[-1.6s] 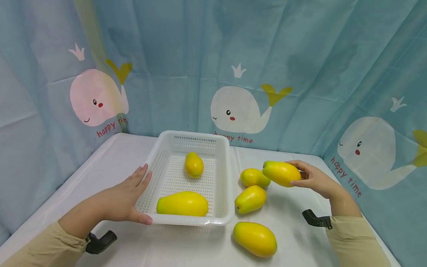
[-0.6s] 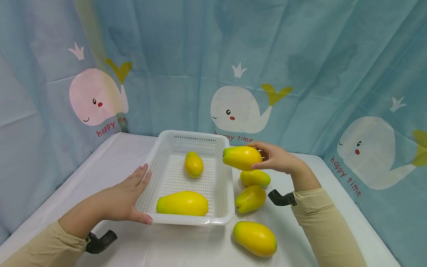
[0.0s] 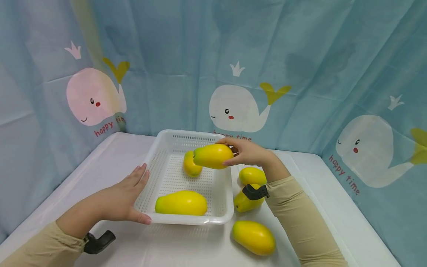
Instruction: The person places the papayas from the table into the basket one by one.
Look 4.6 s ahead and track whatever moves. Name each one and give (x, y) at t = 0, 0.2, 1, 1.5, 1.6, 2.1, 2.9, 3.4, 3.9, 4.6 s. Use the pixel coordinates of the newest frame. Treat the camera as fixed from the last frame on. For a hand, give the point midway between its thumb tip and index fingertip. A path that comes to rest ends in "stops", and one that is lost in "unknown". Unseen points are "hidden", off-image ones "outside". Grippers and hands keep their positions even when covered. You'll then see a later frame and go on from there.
yellow papaya: (213, 156) (204, 157) (193, 163) (195, 176) stops
right hand: (214, 156) (205, 157) (192, 162) (197, 161) (197, 161) (202, 160) (226, 159) (247, 182) (256, 214) (252, 233)

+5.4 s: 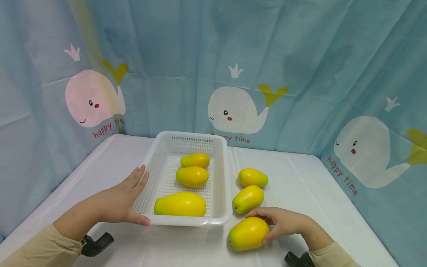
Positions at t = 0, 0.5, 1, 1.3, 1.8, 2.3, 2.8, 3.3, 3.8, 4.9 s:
yellow papaya: (249, 234) (250, 233) (251, 229) (253, 225) (258, 211) (259, 196) (250, 179) (227, 166) (206, 163) (181, 165)
right hand: (251, 231) (251, 231) (253, 227) (255, 223) (262, 210) (264, 197) (253, 181) (229, 166) (207, 162) (184, 161)

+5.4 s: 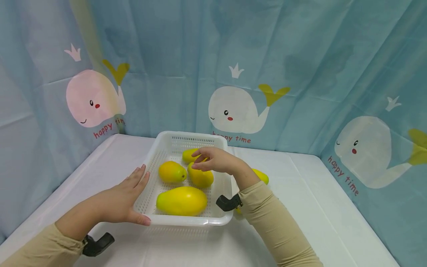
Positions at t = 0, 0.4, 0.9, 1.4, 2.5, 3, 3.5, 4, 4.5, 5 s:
yellow papaya: (239, 210) (239, 210) (239, 210) (239, 210) (239, 210) (239, 210) (248, 201) (247, 203) (248, 204) (248, 194)
right hand: (187, 164) (187, 162) (194, 157) (214, 151) (251, 175) (251, 187) (249, 197) (247, 202) (248, 204) (250, 195)

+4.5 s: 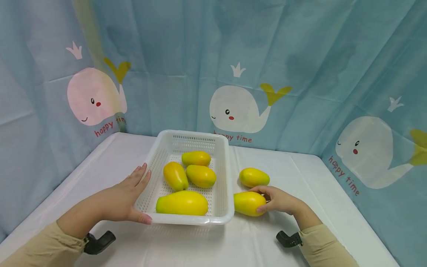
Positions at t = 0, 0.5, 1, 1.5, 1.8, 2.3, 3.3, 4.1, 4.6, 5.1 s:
yellow papaya: (250, 203) (250, 194) (251, 176) (242, 164) (230, 164) (217, 165) (202, 188) stops
right hand: (249, 204) (251, 194) (251, 177) (242, 166) (230, 164) (216, 166) (215, 168) (238, 161) (253, 168) (257, 176)

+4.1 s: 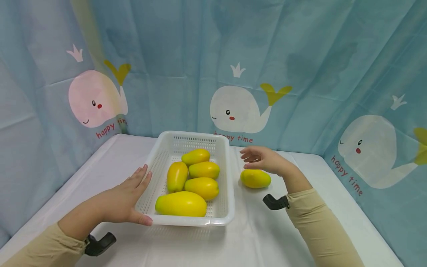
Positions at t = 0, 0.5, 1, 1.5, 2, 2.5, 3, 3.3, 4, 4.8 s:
yellow papaya: (256, 179) (256, 179) (256, 179) (257, 178) (257, 178) (256, 177) (257, 173) (257, 161) (236, 141) (195, 139)
right hand: (238, 162) (254, 168) (258, 176) (256, 181) (258, 180) (260, 176) (262, 172) (262, 160) (242, 139) (200, 136)

